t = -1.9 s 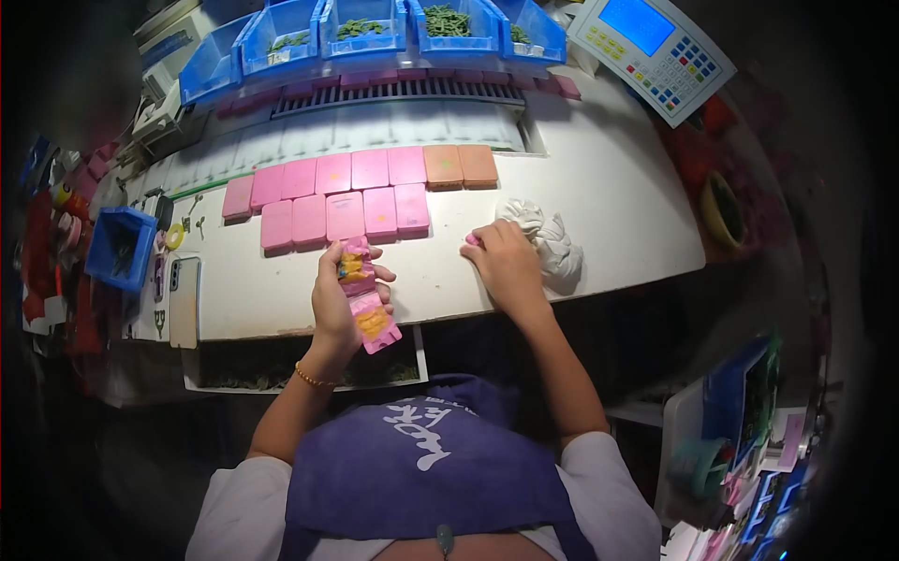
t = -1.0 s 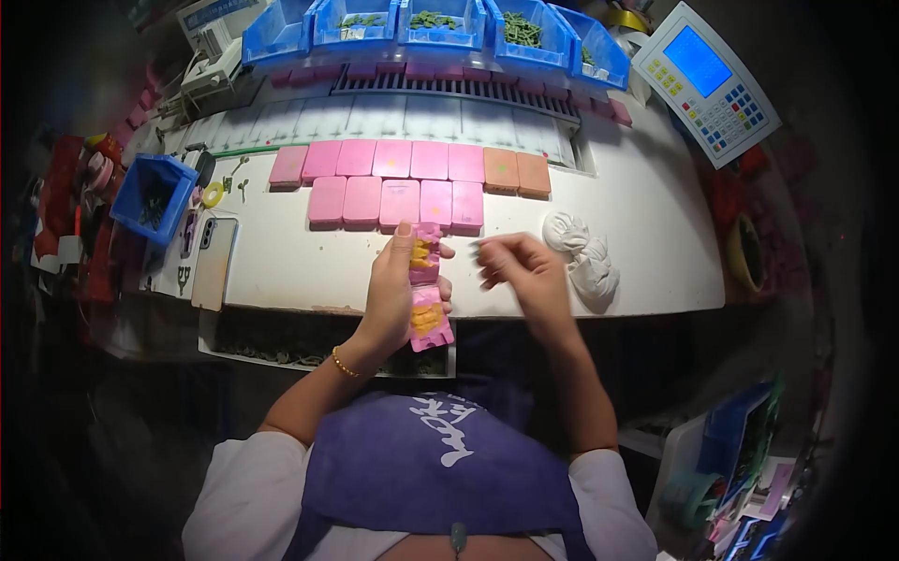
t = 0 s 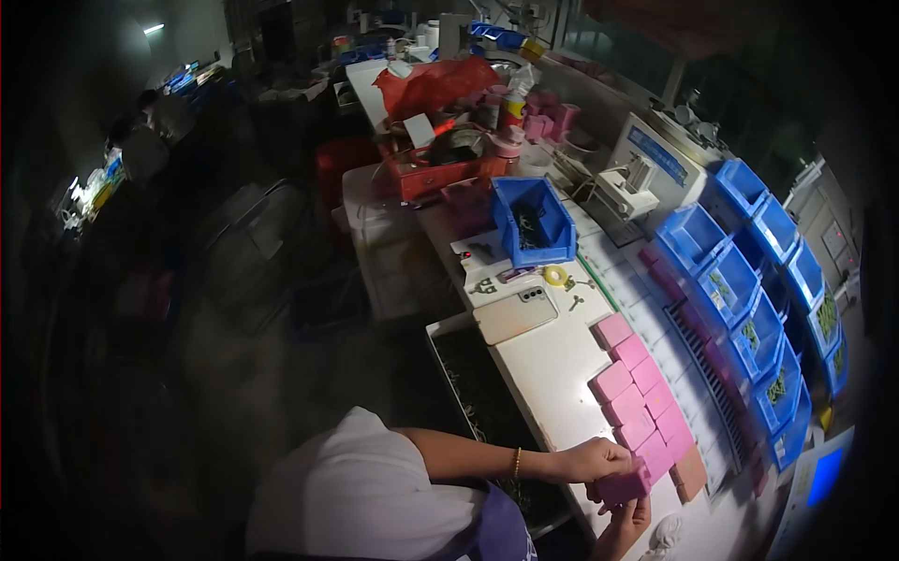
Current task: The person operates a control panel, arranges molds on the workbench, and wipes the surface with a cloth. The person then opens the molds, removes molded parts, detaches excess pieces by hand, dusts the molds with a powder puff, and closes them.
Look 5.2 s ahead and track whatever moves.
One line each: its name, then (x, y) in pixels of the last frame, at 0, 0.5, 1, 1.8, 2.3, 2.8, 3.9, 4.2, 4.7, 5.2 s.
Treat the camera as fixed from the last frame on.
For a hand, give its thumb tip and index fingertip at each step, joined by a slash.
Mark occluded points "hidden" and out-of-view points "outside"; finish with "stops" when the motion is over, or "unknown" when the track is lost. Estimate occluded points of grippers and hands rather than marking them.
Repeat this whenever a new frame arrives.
pink rubber mold: (624, 484) (645, 483) (638, 473) (632, 471) (643, 415) (665, 328) (652, 291) stops
left hand: (633, 474)/(628, 480) (621, 489)/(633, 480) (611, 471)/(624, 464) (596, 481)/(619, 472) (622, 427)/(631, 402) (656, 332)/(648, 298) (589, 382)/(594, 371) (589, 383)/(595, 372) (594, 387)/(598, 374) (597, 394)/(603, 376)
right hand: (629, 494)/(626, 482) (626, 492)/(631, 487) (630, 498)/(648, 485) (582, 490)/(580, 509) (645, 515)/(618, 526) (630, 513)/(616, 532) unknown

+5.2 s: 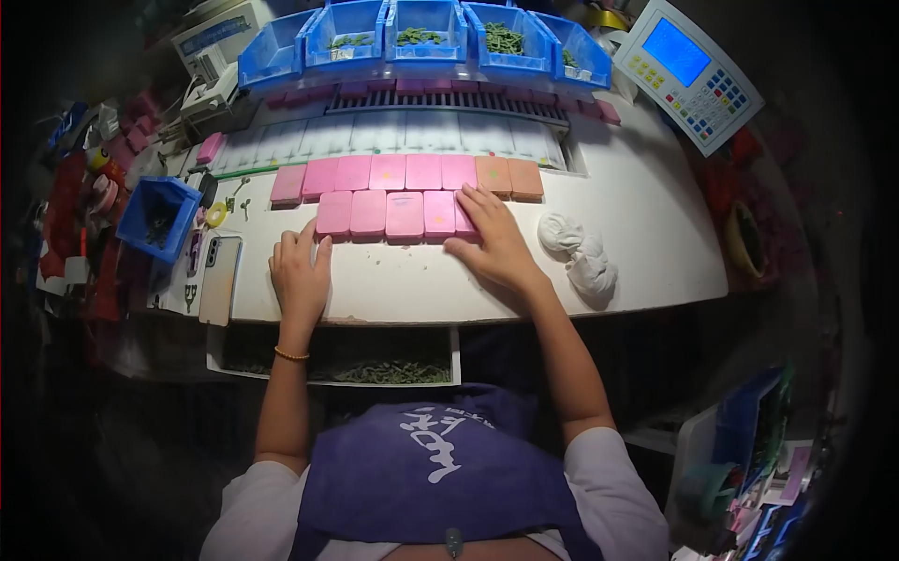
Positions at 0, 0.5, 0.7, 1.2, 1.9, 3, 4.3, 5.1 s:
pink rubber mold: (465, 215) (420, 326) (367, 304) (258, 283) (260, 298) (415, 286) (437, 290) (443, 298)
green branched molded part: hidden hidden hidden hidden hidden (426, 275) hidden (444, 296)
left hand: (325, 242)/(313, 225) (427, 368)/(409, 277) (365, 336)/(360, 273) (232, 283)/(249, 256) (240, 296)/(251, 272) (422, 307)/(397, 274) (466, 308)/(454, 302) (433, 292)/(426, 301)
right hand: (449, 244)/(461, 195) (456, 300)/(399, 297) (452, 303)/(458, 278) (403, 295)/(437, 249) (317, 303)/(329, 253) (446, 262)/(432, 274) (466, 309)/(471, 291) (461, 301)/(464, 299)

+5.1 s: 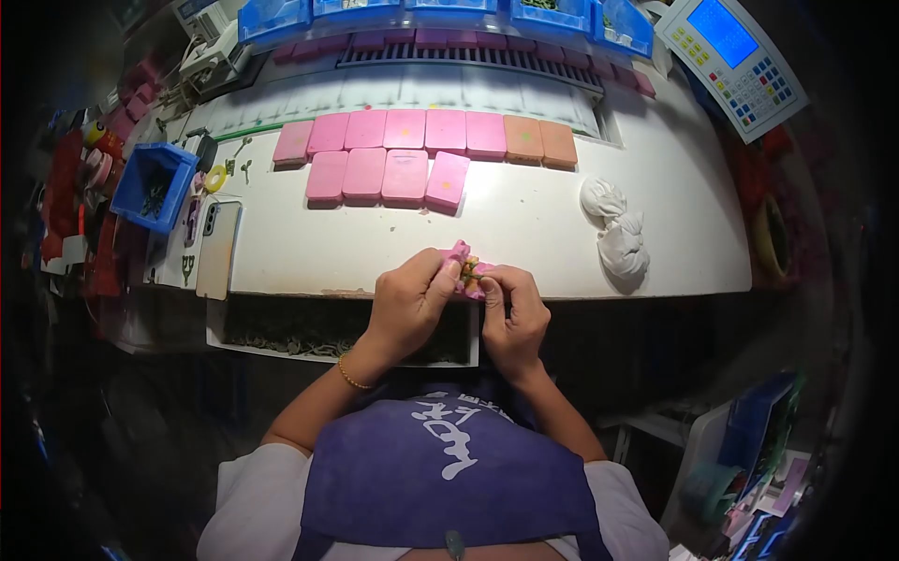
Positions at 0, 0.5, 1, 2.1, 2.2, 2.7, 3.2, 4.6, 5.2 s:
pink rubber mold: (466, 272) (464, 271) (453, 260) (446, 299) (445, 297) (432, 291) (433, 282) (448, 269) (447, 284)
green branched molded part: (468, 271) (463, 269) (438, 252) hidden hidden (429, 262) (437, 270) (494, 280) (474, 297)
left hand: (456, 266)/(447, 276) (445, 267)/(432, 280) (423, 241)/(436, 244) (448, 243)/(445, 234) (460, 247)/(453, 217) (409, 208)/(447, 241) (402, 229)/(440, 222) (457, 284)/(445, 237) (462, 323)/(449, 298)
right hand: (487, 278)/(491, 275) (492, 281)/(498, 237) (476, 267)/(474, 213) (457, 250)/(447, 259) (460, 244)/(448, 250) (444, 266)/(483, 203) (428, 303)/(454, 243) (462, 295)/(460, 288) (467, 322)/(466, 304)

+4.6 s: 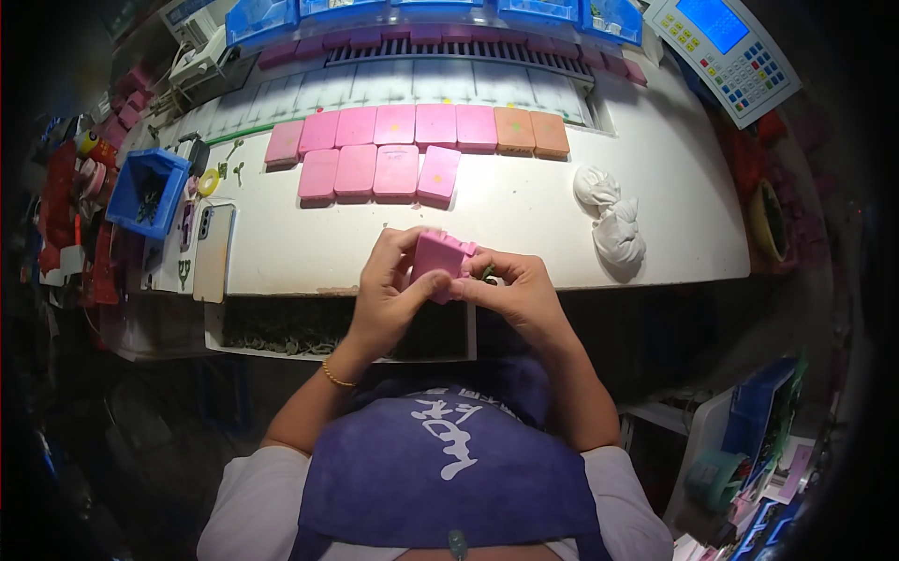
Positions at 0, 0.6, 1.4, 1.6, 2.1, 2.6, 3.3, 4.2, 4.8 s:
pink rubber mold: (441, 262) (440, 277) (456, 270) (469, 266) (474, 250) (477, 253) (480, 259) (473, 264) (496, 252)
green branched molded part: (487, 272) (468, 291) (489, 278) (494, 266) (501, 254) (488, 218) (472, 257) (459, 275) (383, 221)
small pink mold insert: hidden hidden hidden hidden hidden (506, 203) (457, 258) hidden hidden
left hand: (450, 277)/(436, 230) (457, 316)/(443, 291) (465, 287)/(459, 276) (469, 271)/(468, 263) (472, 259)/(479, 252) (486, 243)/(483, 233) (472, 284)/(465, 239) (459, 284)/(462, 270) (399, 228)/(392, 213)
right hand: (456, 288)/(454, 281) (462, 315)/(461, 297) (483, 288)/(481, 276) (491, 274)/(489, 264) (497, 262)/(496, 254) (498, 260)/(499, 236) (492, 259)/(493, 247) (489, 284)/(484, 265) (507, 252)/(509, 239)

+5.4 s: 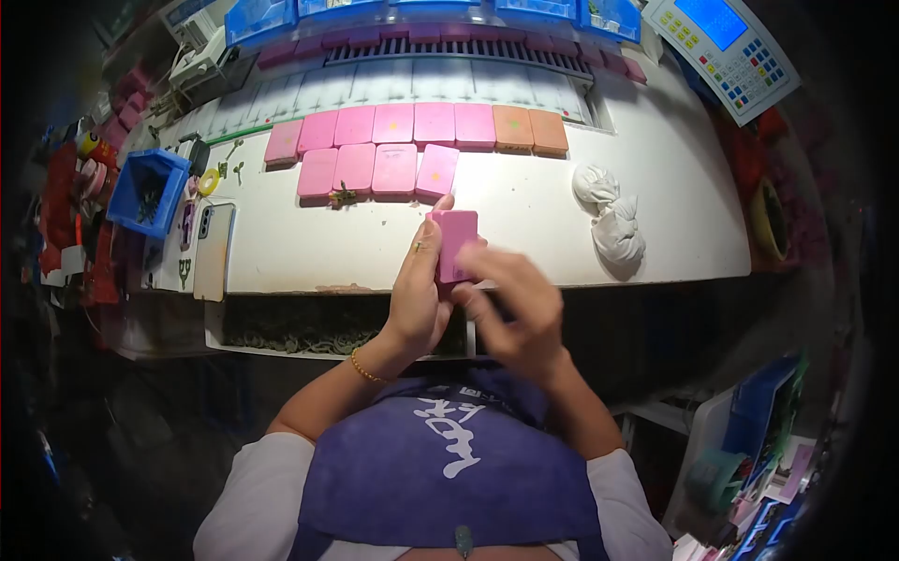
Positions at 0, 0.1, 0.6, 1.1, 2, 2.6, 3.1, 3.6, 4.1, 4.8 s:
pink rubber mold: (455, 245) (462, 250) (438, 276) (454, 284) (446, 286) (458, 248) (449, 247) stops
white cloth powder puff: (608, 215) (608, 215) (608, 215) (475, 261) (485, 274) (560, 205) (581, 217) stops
green branched molded part: (343, 198) (343, 198) (343, 198) (343, 198) (343, 198) (343, 198) (343, 192) (428, 245) (460, 263) (470, 265)
small pink mold insert: hidden hidden hidden hidden hidden hidden hidden (435, 227) (447, 243) (464, 265)
left hand: (425, 221)/(452, 199) (432, 223)/(466, 210) (408, 213)/(445, 225) (428, 214)/(462, 224) (413, 219)/(465, 226) (466, 259)/(460, 216) (348, 191)/(342, 180) (406, 256)/(406, 234) (444, 265)/(447, 248) (460, 273)/(460, 263)
right hand: (461, 294)/(465, 258) (472, 260)/(492, 210) (559, 256)/(566, 228) (499, 311)/(463, 280) (522, 316)/(489, 286) (572, 226)/(553, 193) (501, 246)/(493, 225) (436, 256)/(425, 244) (475, 277)/(478, 264) (481, 273)/(474, 257)

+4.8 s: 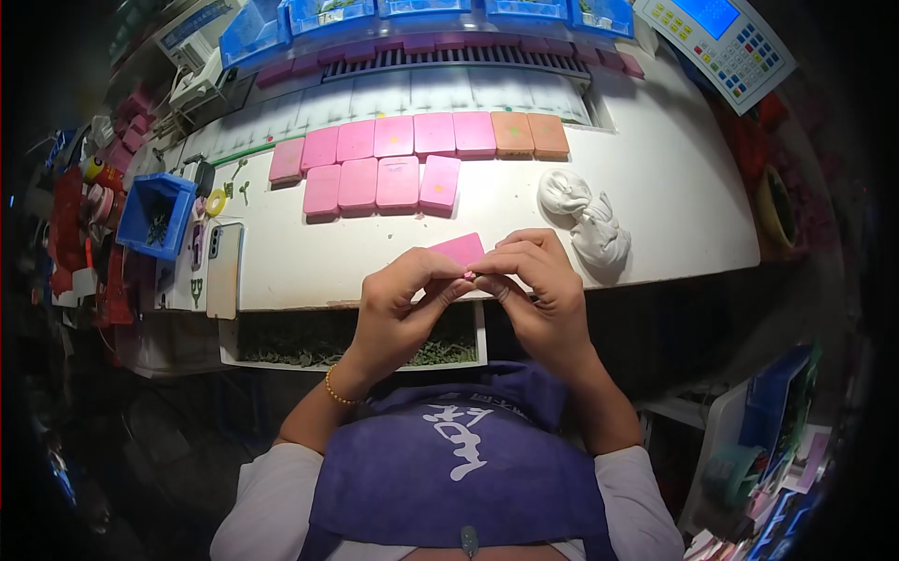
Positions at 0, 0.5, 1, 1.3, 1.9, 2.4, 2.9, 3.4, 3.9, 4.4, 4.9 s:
pink rubber mold: (457, 255) (457, 255) (457, 255) (457, 255) (457, 255) (457, 255) (460, 257) (448, 251) (451, 291) (459, 290) (481, 280)
green branched molded part: (475, 275) (482, 268) (488, 267) (491, 269) (526, 220) (522, 229) stops
small pink mold insert: (468, 276) (465, 266) (469, 268) (472, 271) (434, 250) (498, 291) (488, 281) (477, 270) (465, 259) hidden hidden
left hand: (465, 284)/(464, 274) (456, 276)/(454, 269) (460, 278)/(459, 280) (464, 278)/(460, 280) (432, 253)/(421, 256) (482, 288)/(501, 296) (463, 281)/(456, 236) (429, 239)/(454, 215) (425, 234)/(474, 241) (450, 246)/(479, 232) (471, 292)/(474, 262)
right hand: (485, 282)/(478, 268) (480, 277)/(481, 250) (476, 286)/(471, 268) (479, 287)/(475, 274) (514, 235)/(517, 228) (482, 309)/(485, 272) (557, 186)/(560, 186) (480, 294)/(482, 275) (476, 268)/(471, 261) (479, 269)/(472, 272) (488, 295)/(484, 264)

